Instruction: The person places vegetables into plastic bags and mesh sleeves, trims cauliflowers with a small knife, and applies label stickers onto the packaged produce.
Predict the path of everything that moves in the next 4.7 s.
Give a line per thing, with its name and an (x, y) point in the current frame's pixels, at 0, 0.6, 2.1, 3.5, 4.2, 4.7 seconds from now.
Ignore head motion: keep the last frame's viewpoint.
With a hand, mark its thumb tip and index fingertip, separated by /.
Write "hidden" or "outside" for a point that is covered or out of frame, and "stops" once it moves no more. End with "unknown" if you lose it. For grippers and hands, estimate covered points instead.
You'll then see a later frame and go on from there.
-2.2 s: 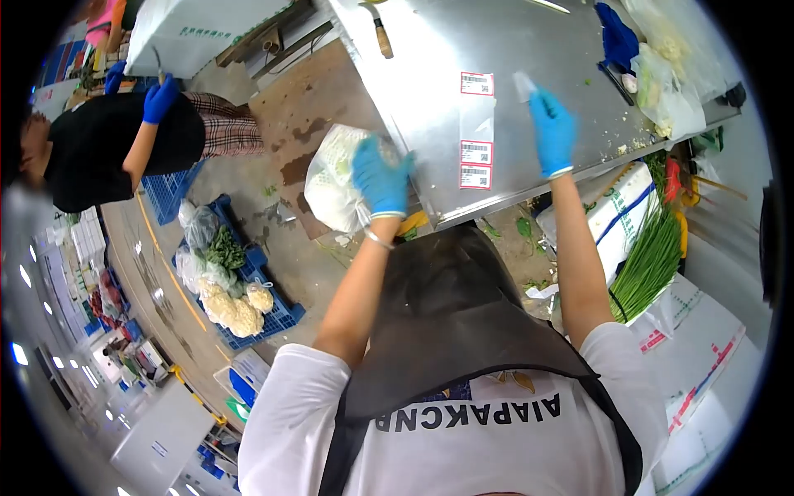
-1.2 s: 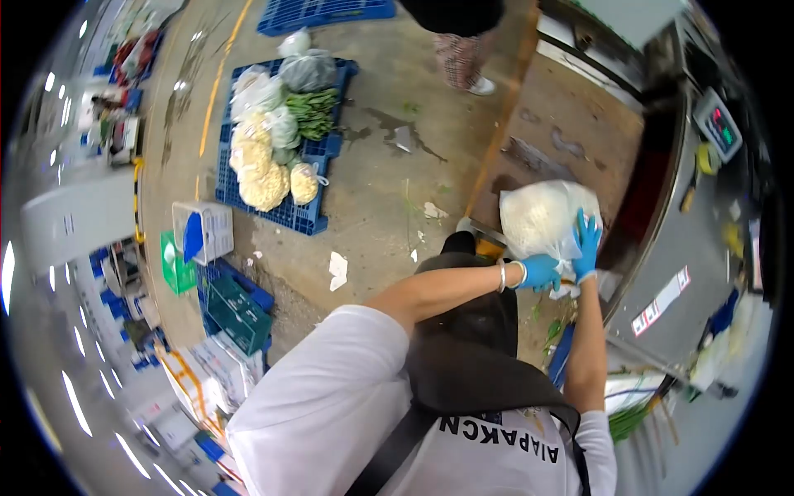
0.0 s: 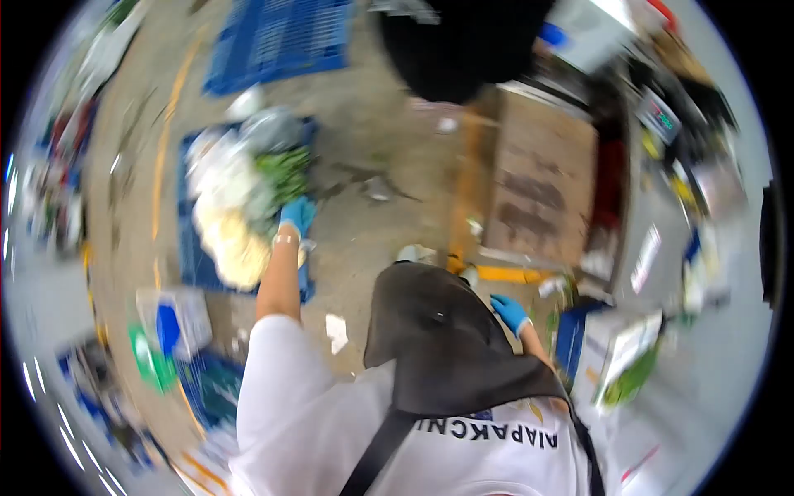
translucent plastic bag: hidden hidden (640, 334) (597, 480) (606, 476) (622, 460)
left hand: (302, 196)/(303, 201) (605, 307)/(604, 306) (656, 310)/(670, 303) (603, 467)/(610, 460) (617, 474)/(618, 470) (630, 458)/(629, 454)
right hand: (492, 301)/(491, 297) (570, 340)/(569, 336) (638, 341)/(634, 343) (604, 490)/(598, 489) outside outside

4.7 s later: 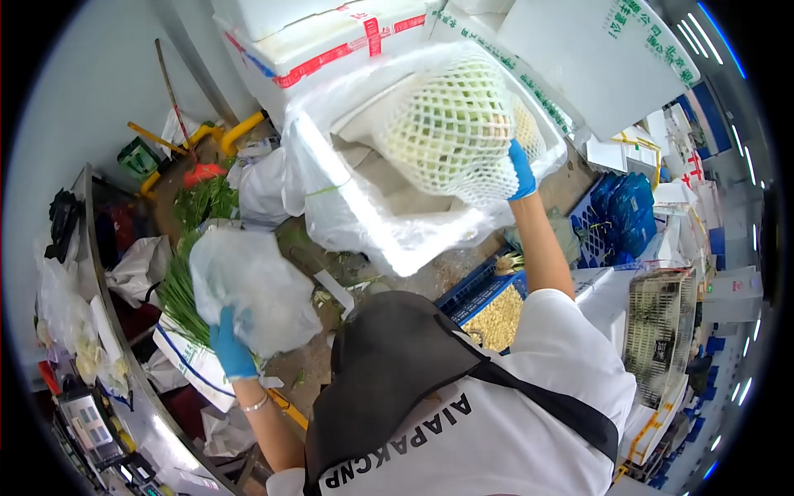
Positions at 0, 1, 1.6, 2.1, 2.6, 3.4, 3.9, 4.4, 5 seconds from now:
translucent plastic bag: (253, 288) (251, 426) outside outside outside outside outside outside outside
cauliflower in white mesh sleeve: (449, 128) (292, 450) outside outside outside outside outside outside outside
curved knife with wooden handle: (181, 495) (181, 495) (181, 495) (181, 495) (181, 495) (180, 486) outside outside outside
left hand: (226, 310)/(230, 304) (315, 435)/(303, 422) outside outside outside outside outside outside outside
right hand: (501, 143)/(478, 125) (305, 443)/(257, 426) outside outside (141, 428)/(132, 422) (182, 488)/(174, 483) outside outside outside

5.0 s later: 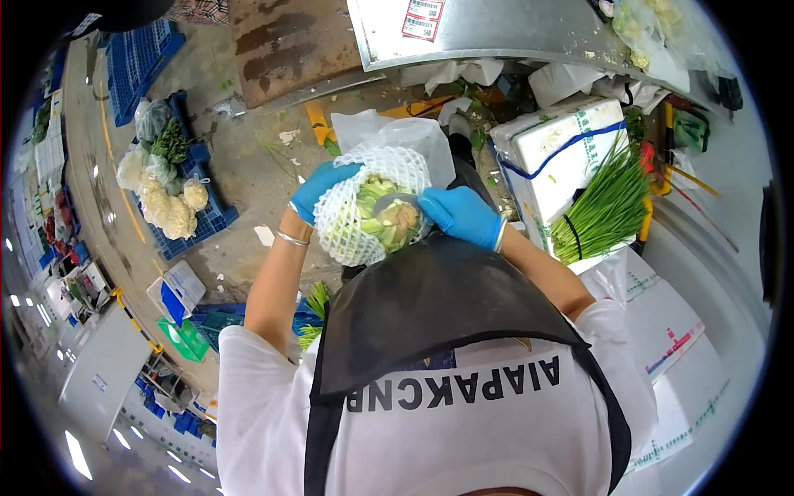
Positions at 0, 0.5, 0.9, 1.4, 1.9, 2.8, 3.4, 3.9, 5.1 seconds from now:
translucent plastic bag: (391, 134) (403, 129) (383, 119) (367, 56) (380, 39) (568, 3) (569, 30) stops
cauliflower in white mesh sleeve: (373, 206) (371, 199) (364, 187) (432, 167) (439, 142) outside stops
cauliflower in white mesh sleeve: (552, 421) (552, 421) (552, 421) (552, 421) (552, 421) (552, 421) (552, 421) (552, 421) (617, 413)
curved knife with wooden handle: (416, 202) (418, 194) (523, 161) hidden hidden (636, 189) (580, 400) (533, 445) (549, 451)
left hand: (357, 168)/(371, 163) (367, 157)/(383, 157) (344, 151)/(359, 148) (344, 109)/(345, 70) (378, 87)/(384, 72) (556, 25)/outside (613, 292)/(628, 285) (579, 429)/(579, 425) (608, 419)/(600, 425)
right hand: (423, 207)/(427, 211) (424, 199)/(430, 199) (512, 166)/(515, 165) (494, 184)/(473, 170) (496, 114)/(466, 102) (632, 165)/(621, 148) (580, 394)/(584, 389) (536, 440)/(529, 445) (552, 445)/(550, 448)

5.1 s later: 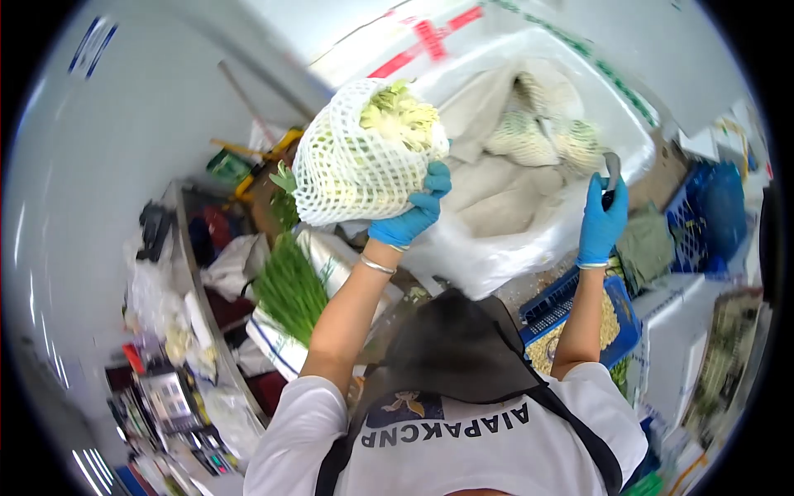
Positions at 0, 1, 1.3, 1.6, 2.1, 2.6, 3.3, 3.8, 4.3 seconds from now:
translucent plastic bag: (232, 419) (232, 419) (232, 419) (232, 419) (232, 419) (232, 419) (217, 426) (223, 423) (228, 418)
cauliflower in white mesh sleeve: (368, 151) (296, 353) (295, 347) (296, 346) (286, 335) (296, 349) (256, 431) (240, 432) (240, 432)
curved knife with wooden handle: (609, 186) (283, 395) (281, 380) (287, 373) (270, 290) hidden hidden (224, 427) (268, 344)
green cauliflower leaf: hidden (287, 370) (298, 355) (289, 352) (277, 304) hidden hidden hidden hidden
left hand: (396, 159)/(426, 155) (282, 384)/(283, 366) (278, 380)/(280, 360) (282, 380)/(282, 366) (267, 365)/(270, 343) (272, 392)/(241, 390) (225, 457)/(216, 456) (231, 453)/(228, 453) (230, 363)/(220, 354)
right hand: (596, 178)/(609, 164) (290, 391)/(253, 389) (281, 383)/(270, 385) (289, 370)/(271, 375) (258, 294)/(263, 295) (287, 357)/(291, 347) (234, 437)/(235, 440) (225, 436)/(228, 429) (261, 357)/(262, 338)

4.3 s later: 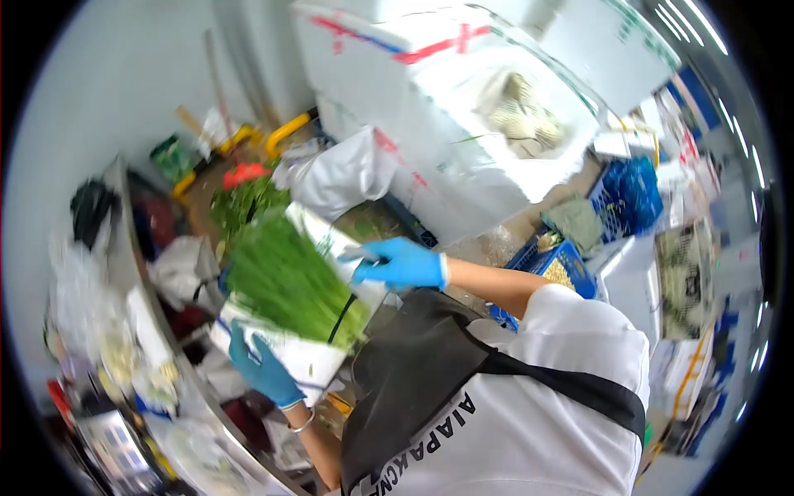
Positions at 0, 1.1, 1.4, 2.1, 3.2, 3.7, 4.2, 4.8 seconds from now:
translucent plastic bag: (205, 459) (205, 459) (205, 459) (205, 459) (205, 459) (205, 459) (205, 459) (193, 472)
cauliflower in white mesh sleeve: (511, 122) (504, 125) (511, 119) (423, 194) (294, 436) (284, 442) (235, 448) (174, 490)
curved knife with wooden handle: (368, 258) (589, 142) (586, 142) (499, 147) (278, 437) (208, 302) (196, 408) (202, 487)
left hand: (253, 338)/(236, 325) (501, 109)/(503, 117) (510, 114)/(506, 118) (400, 227)/(389, 196) (296, 458)/(281, 444) (289, 465)/(282, 453) outside outside
right hand: (361, 278)/(346, 259) (583, 135)/(570, 130) (584, 132)/(569, 129) (508, 149)/(465, 124) (274, 436)/(264, 425) (217, 321)/(206, 299) (222, 436)/(230, 436) (180, 489)/(176, 474)

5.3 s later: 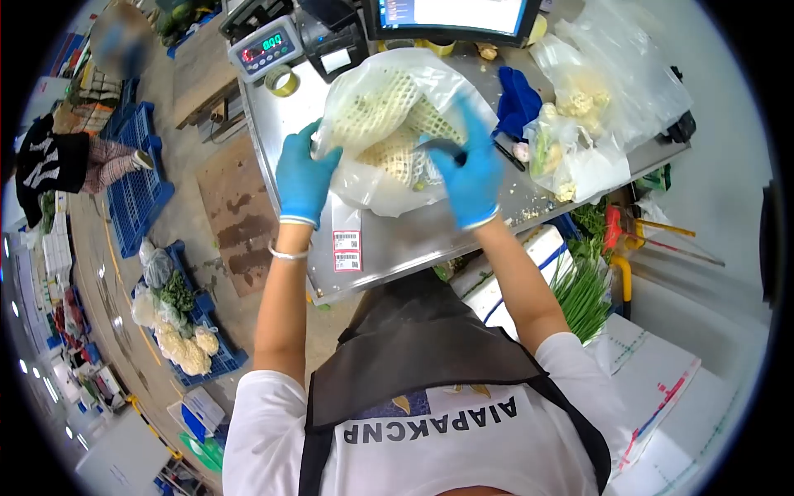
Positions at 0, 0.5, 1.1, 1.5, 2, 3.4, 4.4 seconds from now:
translucent plastic bag: (397, 130) (351, 136) (181, 293) (229, 267) (236, 259) hidden hidden
cauliflower in white mesh sleeve: (432, 122) (433, 100) (259, 239) (282, 244) hidden hidden hidden
cauliflower in white mesh sleeve: (395, 155) (347, 150) (195, 302) (240, 276) (241, 276) hidden hidden
cauliflower in white mesh sleeve: (376, 105) (318, 119) (164, 284) (213, 255) (215, 255) hidden hidden
curved knife with wooden handle: (454, 154) (462, 70) (189, 244) (239, 240) (314, 317) outside outside
left hand: (337, 150)/(318, 124) (227, 163)/(240, 154) (122, 314)/(125, 309) (195, 288)/(196, 285) (193, 274)/(202, 270) outside (578, 485)/(574, 493)
right hand: (423, 150)/(462, 102) (451, 60)/(442, 66) (174, 240)/(178, 248) (229, 247)/(237, 243) (302, 328)/(308, 317) outside outside

